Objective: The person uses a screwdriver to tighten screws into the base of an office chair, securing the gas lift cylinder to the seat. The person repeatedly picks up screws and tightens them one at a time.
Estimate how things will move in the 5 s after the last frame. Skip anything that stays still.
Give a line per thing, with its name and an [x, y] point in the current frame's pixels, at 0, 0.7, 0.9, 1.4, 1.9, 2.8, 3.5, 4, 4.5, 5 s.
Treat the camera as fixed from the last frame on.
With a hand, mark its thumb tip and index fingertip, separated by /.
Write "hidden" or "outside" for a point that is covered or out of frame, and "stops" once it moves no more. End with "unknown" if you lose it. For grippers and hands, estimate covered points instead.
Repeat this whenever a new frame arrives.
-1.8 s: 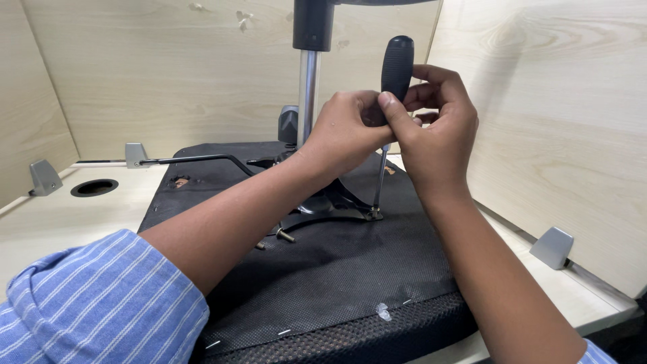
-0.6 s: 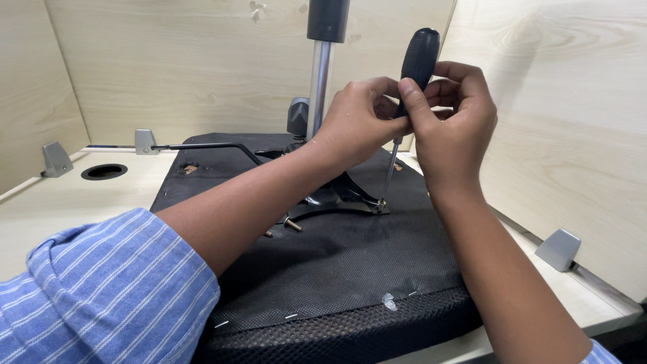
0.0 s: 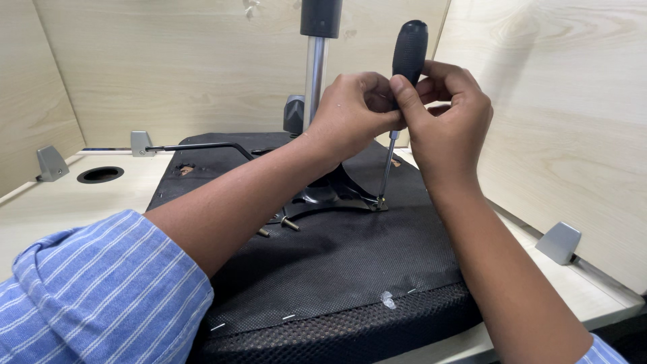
left hand: [411, 116]/[393, 98] [410, 121]/[398, 104] [406, 114]/[397, 107] [410, 110]/[402, 111] [409, 119]/[399, 107] stops
right hand: [394, 77]/[414, 70] [394, 77]/[416, 66] [402, 75]/[412, 77] [406, 77]/[424, 67] [404, 77]/[424, 64] [389, 84]/[407, 69] [404, 82]/[417, 62] [407, 81]/[408, 80] [394, 87]/[410, 66] [390, 88]/[413, 72]

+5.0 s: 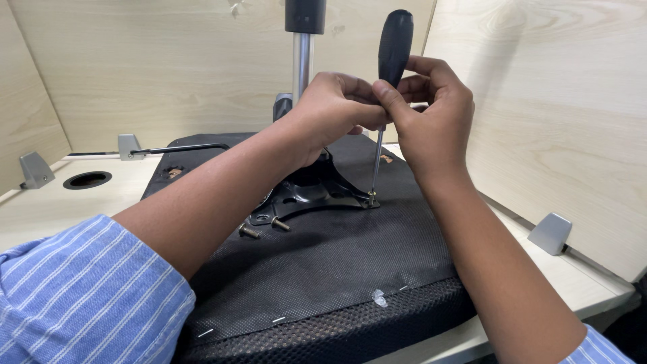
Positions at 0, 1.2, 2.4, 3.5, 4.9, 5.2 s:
left hand: [388, 116]/[384, 105] [391, 104]/[385, 97] [395, 101]/[392, 101] [396, 106]/[384, 99] stops
right hand: [377, 83]/[400, 67] [383, 78]/[400, 60] [386, 82]/[405, 60] [386, 71]/[413, 56] [396, 71]/[410, 51] [383, 76]/[401, 59]

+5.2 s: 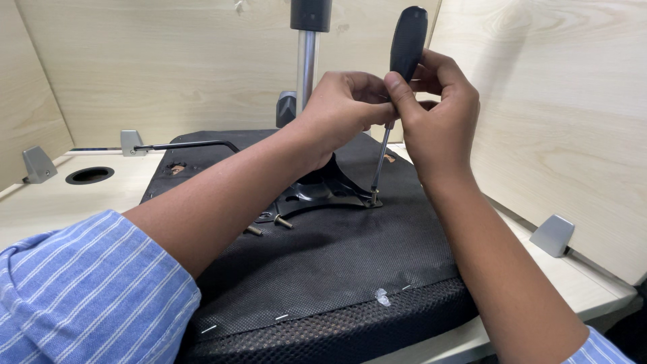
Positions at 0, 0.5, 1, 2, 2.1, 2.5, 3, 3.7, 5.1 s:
right hand: [389, 76]/[407, 58] [403, 72]/[413, 54] [393, 75]/[413, 50] [390, 74]/[412, 55] [390, 74]/[413, 55] [391, 72]/[412, 55] [390, 73]/[412, 55] [388, 75]/[411, 58] [396, 77]/[411, 65]

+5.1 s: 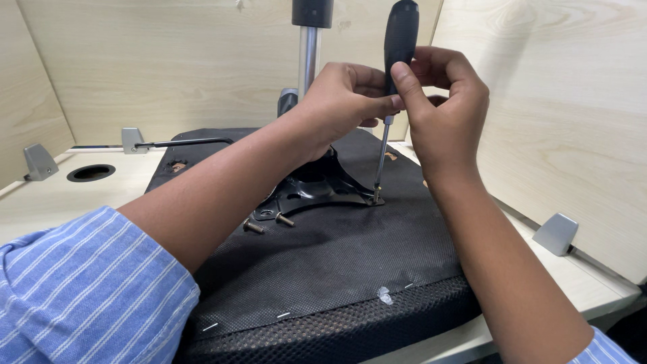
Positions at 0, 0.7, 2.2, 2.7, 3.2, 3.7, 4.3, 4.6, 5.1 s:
left hand: [403, 102]/[397, 96] [406, 104]/[393, 83] [407, 105]/[402, 103] [405, 105]/[400, 105] [405, 104]/[401, 108] [401, 102]/[400, 103] [398, 97]/[408, 99] [401, 98]/[403, 103] [408, 104]/[406, 92]

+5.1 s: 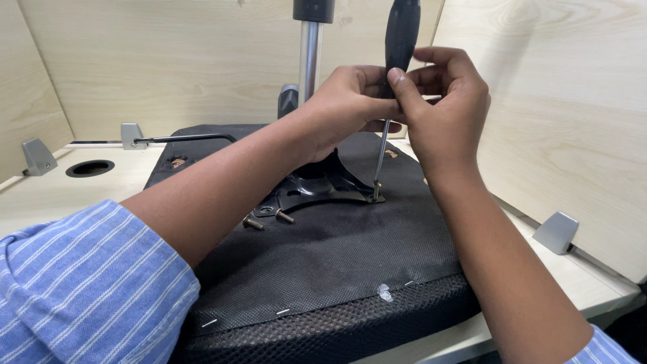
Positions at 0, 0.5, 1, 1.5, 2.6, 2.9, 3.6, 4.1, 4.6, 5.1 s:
left hand: [409, 101]/[406, 90] [391, 101]/[405, 90] [405, 107]/[405, 98] [402, 101]/[399, 75] [406, 91]/[402, 84] [410, 104]/[397, 84] [400, 93]/[398, 82] [399, 103]/[388, 72] [408, 109]/[387, 95] [405, 99]/[395, 105]
right hand: [395, 72]/[414, 59] [386, 71]/[406, 67] [383, 76]/[409, 64] [396, 71]/[410, 51] [401, 64]/[409, 79] [399, 62]/[423, 69] [405, 57]/[405, 65] [399, 68]/[422, 51] [386, 73]/[408, 60] [403, 67]/[414, 68]

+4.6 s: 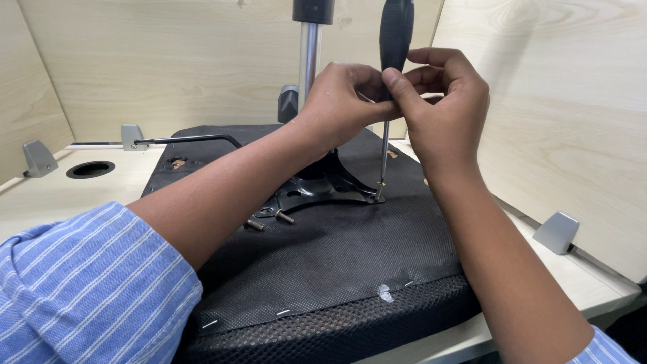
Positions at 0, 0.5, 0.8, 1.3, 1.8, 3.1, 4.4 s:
black-handled screwdriver: [389, 85] [395, 84] [392, 83] [389, 82] [383, 72] [360, 76] [354, 92]
long metal screw: [380, 191] [374, 190] [377, 191] [377, 190] [368, 184] hidden [313, 223]
left hand: [409, 109]/[388, 95] [406, 99]/[396, 105] [402, 97]/[394, 99] [408, 99]/[389, 101] [403, 81]/[383, 81] [377, 86]/[359, 79] [349, 109]/[341, 97]
right hand: [387, 73]/[409, 60] [404, 67]/[416, 68] [392, 73]/[403, 67] [426, 62]/[422, 69] [402, 123]/[382, 122] [331, 225]/[322, 212] [350, 79]/[353, 81]

